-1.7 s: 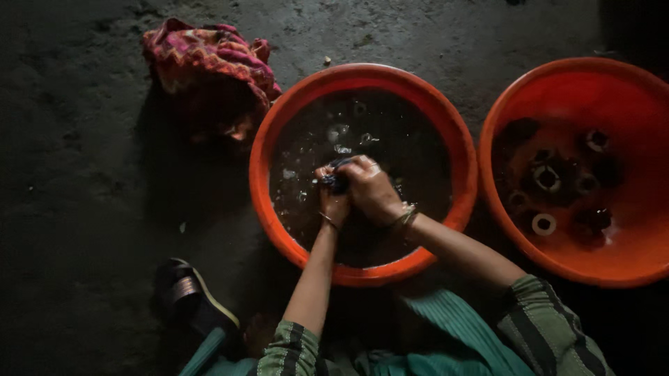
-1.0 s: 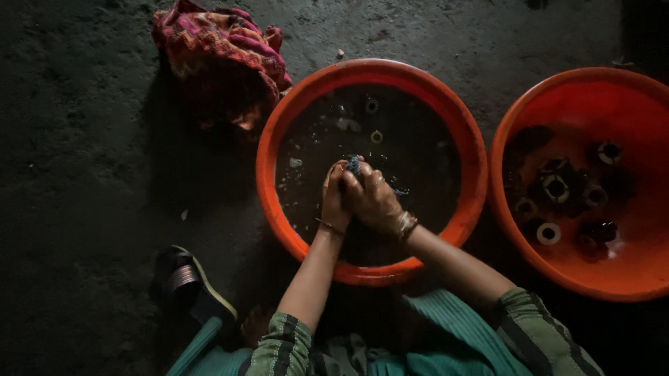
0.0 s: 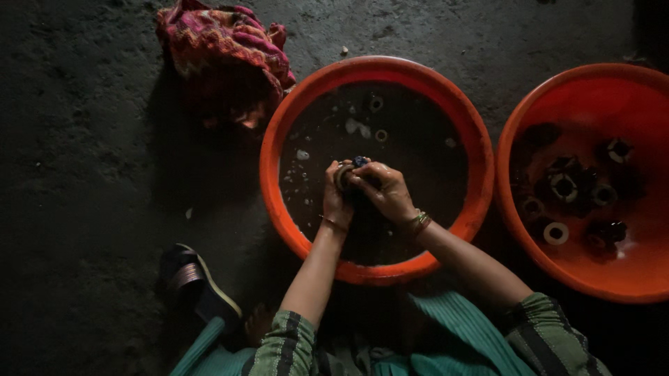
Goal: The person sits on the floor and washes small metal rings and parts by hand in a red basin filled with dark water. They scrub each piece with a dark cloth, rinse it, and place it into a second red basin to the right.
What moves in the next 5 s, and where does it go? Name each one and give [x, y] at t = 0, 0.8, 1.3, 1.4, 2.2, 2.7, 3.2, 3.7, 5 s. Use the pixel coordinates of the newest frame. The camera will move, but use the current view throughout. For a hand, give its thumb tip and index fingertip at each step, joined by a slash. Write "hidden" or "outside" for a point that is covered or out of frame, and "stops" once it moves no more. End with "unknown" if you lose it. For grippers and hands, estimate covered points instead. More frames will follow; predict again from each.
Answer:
dark blue scrubbing cloth: [361, 164] [384, 176] stops
round stepped metal part: [345, 178] [343, 178] [352, 170] [357, 170] [344, 164] [361, 169] [356, 166] [361, 173] [437, 116]
left hand: [332, 163]/[352, 164] [327, 161]/[346, 162] [335, 159]/[341, 145] [347, 157]/[349, 146] [319, 156]/[342, 150] [340, 157]/[357, 158] [340, 158]/[336, 157] [369, 163]/[356, 166] [369, 176]/[360, 166]
right hand: [354, 181]/[352, 172] [357, 200]/[345, 183] [364, 220]/[353, 186] [373, 214]/[360, 182] [444, 151]/[427, 147] [386, 157]/[377, 156] [431, 152]/[426, 150] [415, 182]/[414, 180] [426, 127]/[430, 120]

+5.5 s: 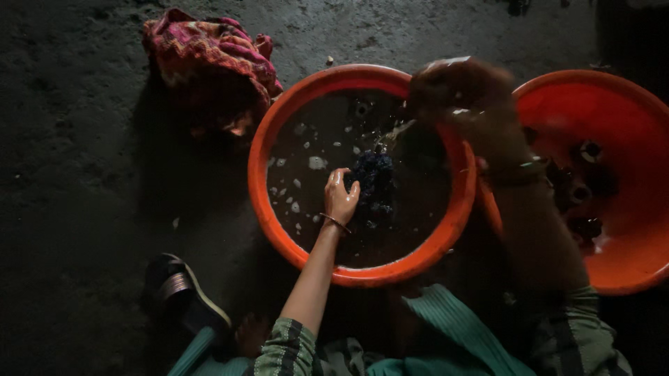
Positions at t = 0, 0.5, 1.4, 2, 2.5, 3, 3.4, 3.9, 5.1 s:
dark blue scrubbing cloth: [373, 178] [373, 178] [373, 178] [373, 178] [373, 178] [358, 178] [332, 171] [352, 168] [379, 164]
round stepped metal part: [426, 99] [384, 154] [522, 140] hidden hidden hidden hidden hidden hidden
round metal part with brass ring: hidden hidden hidden hidden [326, 181] [341, 183] [334, 186] [340, 180] [332, 169]
left hand: [357, 183]/[348, 171] [354, 182]/[346, 170] [362, 177]/[345, 165] [353, 171]/[349, 167] [302, 166]/[325, 158] [335, 166]/[334, 165] [326, 172]/[335, 172] [339, 179]/[336, 166] [305, 168]/[334, 159]
right hand: [417, 111]/[418, 79] [378, 162]/[371, 140] [456, 123]/[458, 110] [370, 135]/[370, 131] [340, 190]/[334, 164] [369, 168]/[367, 164] [334, 198]/[327, 181] [366, 160]/[362, 164] [373, 148]/[374, 116]

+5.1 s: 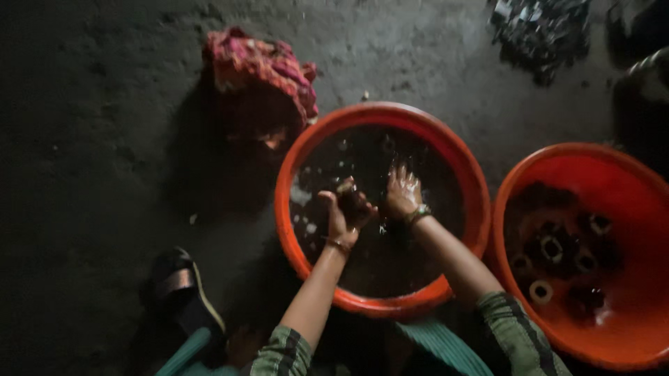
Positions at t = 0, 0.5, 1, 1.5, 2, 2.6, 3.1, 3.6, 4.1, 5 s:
dark blue scrubbing cloth: [395, 204] [376, 209] [382, 202] [389, 219] [382, 190] stops
round metal part with brass ring: [351, 201] [368, 208] [375, 202] [376, 212] [354, 208] [344, 197] [349, 215] [351, 221] [356, 230] [350, 209]
small thin metal knife: hidden hidden hidden hidden [438, 291] [438, 291] [438, 291] [492, 230] [406, 211] [379, 205]
left hand: [327, 195]/[354, 191] [359, 189]/[381, 191] [373, 191]/[376, 190] [366, 196]/[377, 200] [339, 194]/[358, 193] [326, 184]/[341, 182] [338, 203]/[331, 200] [337, 208]/[334, 205] [345, 219]/[344, 216] [341, 194]/[344, 193]
right hand: [390, 188]/[396, 160] [388, 209]/[376, 194] [387, 193]/[387, 190] [401, 204]/[399, 190] [415, 196]/[411, 195] [465, 292]/[459, 282] [437, 303]/[432, 291] [500, 262]/[505, 258] [410, 237]/[411, 228] [368, 216]/[372, 213]

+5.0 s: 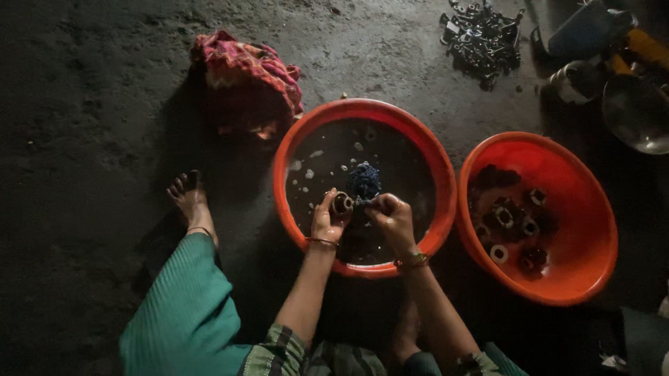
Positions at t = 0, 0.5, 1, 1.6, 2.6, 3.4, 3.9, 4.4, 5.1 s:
round metal part with brass ring: [342, 205] [350, 199] [349, 200] [346, 213] [349, 214] [355, 213] [356, 208] stops
small thin metal knife: [365, 203] [365, 203] [367, 211] [355, 225] [355, 225] [362, 229] [361, 225] [366, 222] [369, 223]
left hand: [334, 191]/[335, 191] [357, 202]/[356, 196] [354, 203]/[348, 193] [339, 196]/[332, 198] [343, 198]/[339, 198] [355, 195]/[348, 195] [354, 191]/[350, 188] [359, 187]/[356, 184] [362, 194]/[352, 191]
right hand: [367, 206]/[370, 203] [371, 208]/[367, 202] [378, 212]/[375, 214] [360, 233]/[359, 234] [361, 234]/[364, 242] [362, 231]/[366, 240] [360, 225]/[357, 234] [368, 223]/[364, 228] [371, 225]/[367, 230]

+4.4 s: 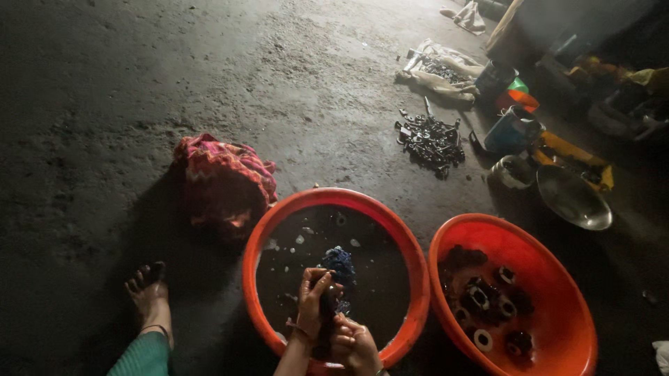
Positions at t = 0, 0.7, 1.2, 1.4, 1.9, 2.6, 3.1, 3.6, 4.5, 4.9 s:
dark blue scrubbing cloth: [338, 268] [338, 268] [338, 268] [338, 268] [338, 268] [338, 268] [338, 268] [343, 261] [360, 277] [355, 269]
round metal part with brass ring: [329, 296] [326, 296] [332, 295] [335, 299] [333, 288] [326, 282] [328, 289] [330, 290] [326, 288] [326, 286]
small thin metal knife: [336, 315] [338, 315] [342, 309] [346, 307] [348, 301] [349, 282] [445, 345] [436, 370] stops
left hand: [325, 278]/[323, 275] [330, 286]/[320, 284] [333, 279]/[322, 281] [329, 279]/[322, 281] [335, 276]/[328, 270] [319, 272]/[326, 264] [324, 275]/[326, 270] [328, 274]/[331, 273] [315, 269]/[322, 276] [312, 273]/[327, 269]
right hand: [338, 316]/[333, 322] [341, 317]/[337, 324] [341, 313]/[344, 316] [344, 314]/[351, 303] [347, 305]/[343, 313] [355, 288]/[348, 295] [459, 339]/[465, 335] [354, 294]/[350, 274] [387, 294]/[392, 280] [383, 268]/[387, 257]

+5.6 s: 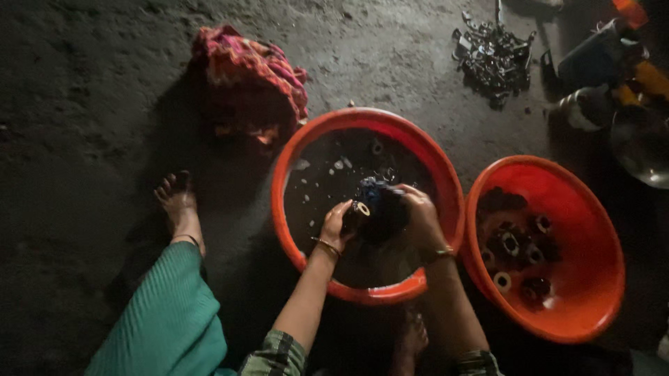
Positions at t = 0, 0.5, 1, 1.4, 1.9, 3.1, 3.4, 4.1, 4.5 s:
dark blue scrubbing cloth: [384, 204] [362, 196] [379, 199] [378, 196] [375, 196] [372, 211] [394, 204] stops
round metal part with brass ring: [356, 214] [347, 220] [363, 210] [344, 209] [352, 214] [345, 206] [377, 216] [523, 245] hidden
left hand: [348, 204]/[353, 204] [346, 208]/[350, 215] [348, 198]/[358, 189] [329, 194]/[338, 195] [344, 196]/[349, 199] [330, 196]/[346, 203] [383, 218]/[377, 204] [366, 230]/[353, 207] [354, 216]/[335, 196]
right hand: [401, 200]/[390, 193] [353, 215]/[356, 208] [402, 187]/[391, 189] [396, 189]/[412, 172] [398, 201]/[394, 190] [396, 225]/[396, 221] [390, 210]/[378, 207] [528, 239]/[522, 236] [506, 210]/[503, 206]

